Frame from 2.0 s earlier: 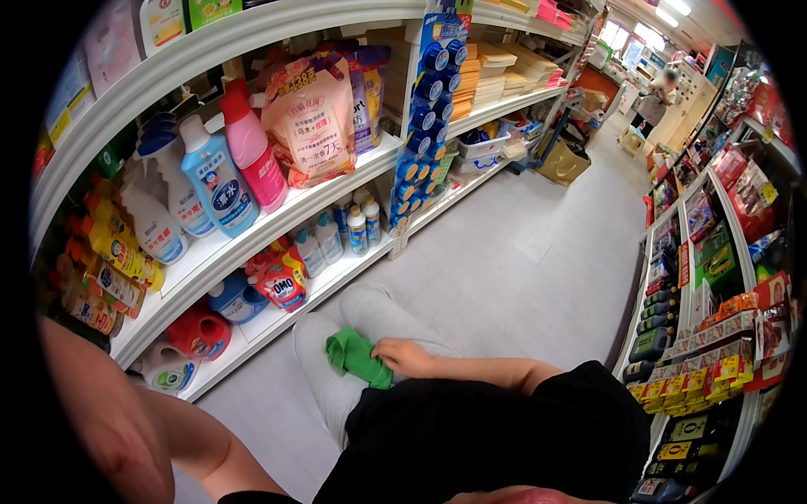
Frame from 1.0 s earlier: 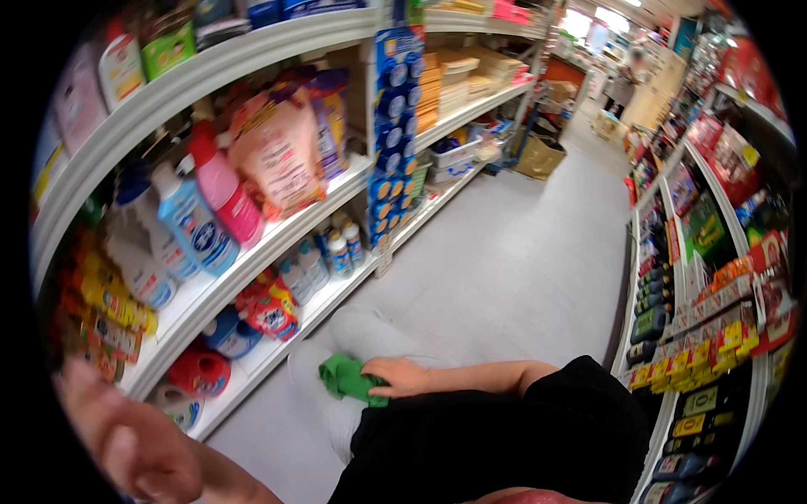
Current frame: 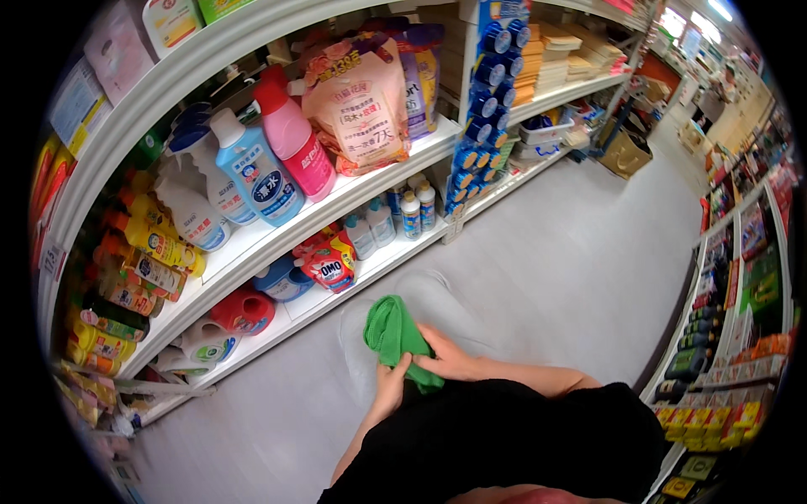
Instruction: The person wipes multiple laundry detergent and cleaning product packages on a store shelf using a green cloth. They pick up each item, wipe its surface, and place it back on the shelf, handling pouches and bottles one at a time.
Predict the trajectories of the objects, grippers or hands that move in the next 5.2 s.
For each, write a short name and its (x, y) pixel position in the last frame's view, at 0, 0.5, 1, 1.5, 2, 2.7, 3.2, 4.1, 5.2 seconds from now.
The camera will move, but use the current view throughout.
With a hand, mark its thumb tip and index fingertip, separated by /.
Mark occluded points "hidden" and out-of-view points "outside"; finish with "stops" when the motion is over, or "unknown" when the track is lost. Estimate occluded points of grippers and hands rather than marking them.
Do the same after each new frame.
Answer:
green cloth: (396, 335) (395, 337) (389, 345) (387, 341) (351, 342) (449, 331) (447, 343) (437, 341) (425, 356)
pale pink floral detergent pouch: (358, 107) (358, 107) (361, 110) (375, 110) (415, 246) (401, 314) (400, 317) (404, 315) (388, 341)
left hand: (408, 355)/(399, 339) (388, 345)/(397, 337) (376, 351)/(394, 350) (375, 347)/(392, 346) (342, 352)/(349, 337) (428, 365)/(443, 338) (426, 372)/(440, 353) (421, 365)/(421, 341) (351, 361)/(329, 349)
right hand: (417, 358)/(408, 325) (413, 168)/(432, 141) (382, 132)/(397, 115) (400, 121)/(400, 121) (450, 253)/(443, 253) (442, 319)/(440, 303) (439, 314)/(435, 297) (443, 320)/(438, 305) (450, 343)/(456, 327)

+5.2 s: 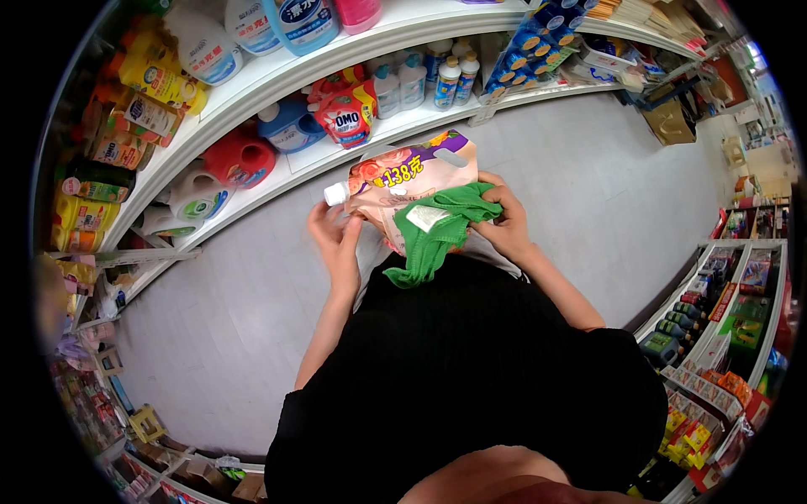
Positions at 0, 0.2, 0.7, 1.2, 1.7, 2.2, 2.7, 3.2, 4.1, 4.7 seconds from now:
green cloth: (438, 227) (452, 207) (445, 227) (454, 168) (439, 209) (397, 214) (503, 229) (508, 231) (512, 110) (451, 17)
pale pink floral detergent pouch: (406, 195) (407, 198) (414, 189) (426, 217) (434, 237) (432, 238) (435, 229) (431, 228) (474, 30) outside
left hand: (353, 218)/(329, 201) (377, 206)/(376, 195) (366, 195)/(378, 190) (372, 207)/(381, 204) (388, 234)/(381, 224) (388, 230)/(363, 206) (389, 221)/(389, 209) (383, 224)/(384, 212) (416, 12)/(408, 10) (407, 30)/(397, 25)
right hand: (468, 220)/(480, 203) (476, 192)/(488, 177) (467, 220)/(458, 207) (447, 144)/(415, 141) (432, 208)/(428, 204) (395, 224)/(380, 209) (479, 213)/(471, 201) (474, 215)/(461, 204) (510, 54)/(507, 57) outside

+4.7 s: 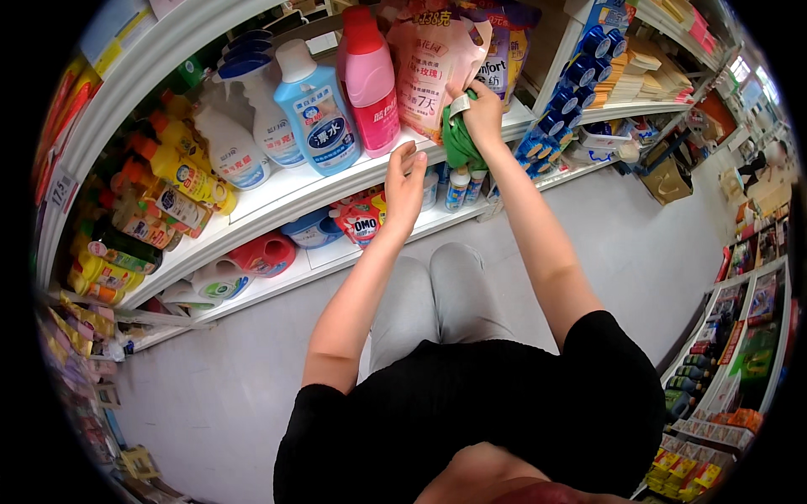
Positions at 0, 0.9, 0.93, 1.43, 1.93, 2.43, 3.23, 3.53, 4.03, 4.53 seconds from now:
green cloth: (460, 136) (514, 107) (515, 104) (519, 126) (525, 261) (482, 287) (431, 343) (420, 255) (419, 298) (485, 225)
pale pink floral detergent pouch: (435, 73) (427, 119) stops
purple Comfort softener pouch: (504, 60) (493, 61) (493, 60) (496, 72) (498, 213) (430, 314) (423, 311) (425, 322) (426, 318) (456, 336)
left hand: (421, 156)/(411, 146) (430, 237)/(434, 231) (426, 244)/(431, 238) (391, 283)/(398, 280) (418, 278)/(410, 254) (410, 296)/(414, 289) (388, 293)/(417, 290) (386, 291)/(411, 285) (380, 290)/(409, 286) (431, 323)/(435, 317)
right hand: (448, 88)/(455, 92) (505, 50)/(532, 57) (508, 46)/(529, 55) (516, 67)/(522, 70) (520, 203)/(515, 199) (491, 259)/(489, 247) (429, 361)/(415, 362) (431, 281)/(417, 265) (414, 319)/(396, 313) (487, 219)/(472, 208)

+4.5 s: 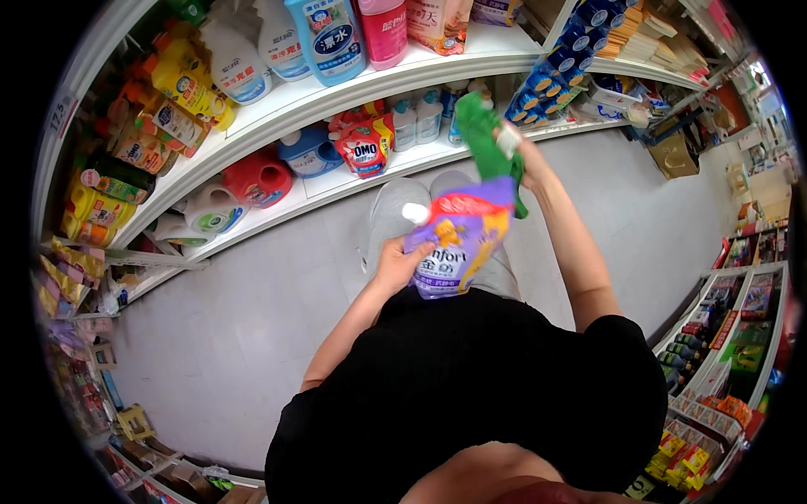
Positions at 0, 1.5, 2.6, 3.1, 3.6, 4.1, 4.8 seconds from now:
green cloth: (492, 145) (528, 273) (519, 48) (521, 88) (517, 88) (507, 90) (506, 74)
pale pink floral detergent pouch: (440, 20) (440, 20) (440, 20) (440, 20) (440, 20) (440, 20) outside
purple Comfort softener pouch: (456, 242) (479, 230) outside outside outside outside outside
left hand: (429, 243)/(433, 238) (441, 207)/(435, 204) outside (515, 37)/outside (517, 28)/outside (508, 23)/(472, 2) (490, 44)/(446, 21)
right hand: (494, 137)/(479, 128) (516, 251)/(505, 230) (526, 14)/(543, 3) (516, 41)/(535, 28) (508, 36)/(528, 27) (504, 43)/(523, 38) (518, 42)/(524, 43)

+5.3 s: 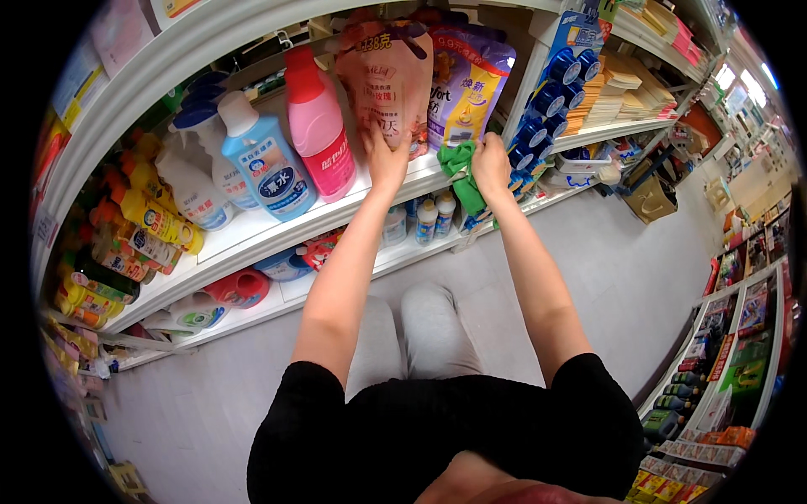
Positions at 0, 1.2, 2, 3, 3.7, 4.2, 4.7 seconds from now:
green cloth: (463, 174) (415, 287) (361, 352) (325, 315) (338, 305) (351, 335) (335, 331)
pale pink floral detergent pouch: (387, 88) (398, 131) stops
red OMO detergent pouch: (322, 249) (322, 249) (322, 249) (319, 275) (350, 312) (340, 322) (342, 331)
left hand: (410, 133)/(368, 116) (394, 279)/(383, 249) (355, 347)/(352, 336) (305, 315)/(314, 305) (335, 310)/(326, 301) (330, 316)/(335, 311) (320, 317)/(322, 314)
right hand: (478, 142)/(484, 143) (415, 245)/(415, 226) (363, 295)/(364, 280) (321, 266)/(333, 264) (331, 293)/(329, 296) (332, 297)/(333, 307) (334, 318)/(334, 325)

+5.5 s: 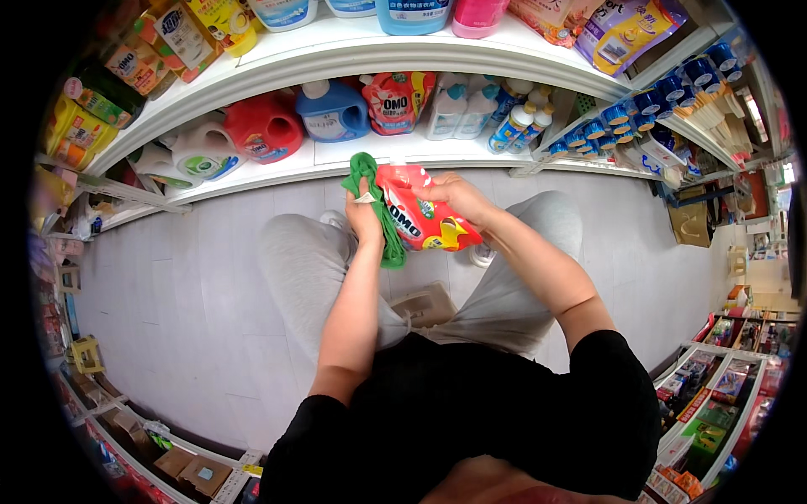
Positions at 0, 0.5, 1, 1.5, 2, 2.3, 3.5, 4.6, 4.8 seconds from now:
green cloth: (378, 208) (404, 257) (412, 245) (420, 252) (412, 257) (351, 272) (349, 302) (442, 209) (435, 226)
red OMO detergent pouch: (420, 212) (433, 183) (456, 169) (421, 145) (391, 149) (463, 160) (428, 271) (426, 273) (420, 274)
left hand: (363, 179)/(369, 177) (381, 190)/(406, 187) (360, 197)/(414, 192) (385, 196)/(424, 193) (413, 221)/(405, 205) (343, 266)/(345, 243) (302, 292)/(329, 273) (437, 310)/(421, 268) (434, 311)/(406, 268)
right hand: (415, 189)/(408, 198) (465, 150)/(445, 156) (502, 121)/(472, 125) (491, 172)/(448, 140) (442, 160)/(437, 148) (520, 173)/(503, 156) (475, 264)/(461, 260) (449, 259)/(447, 217) (448, 269)/(438, 233)

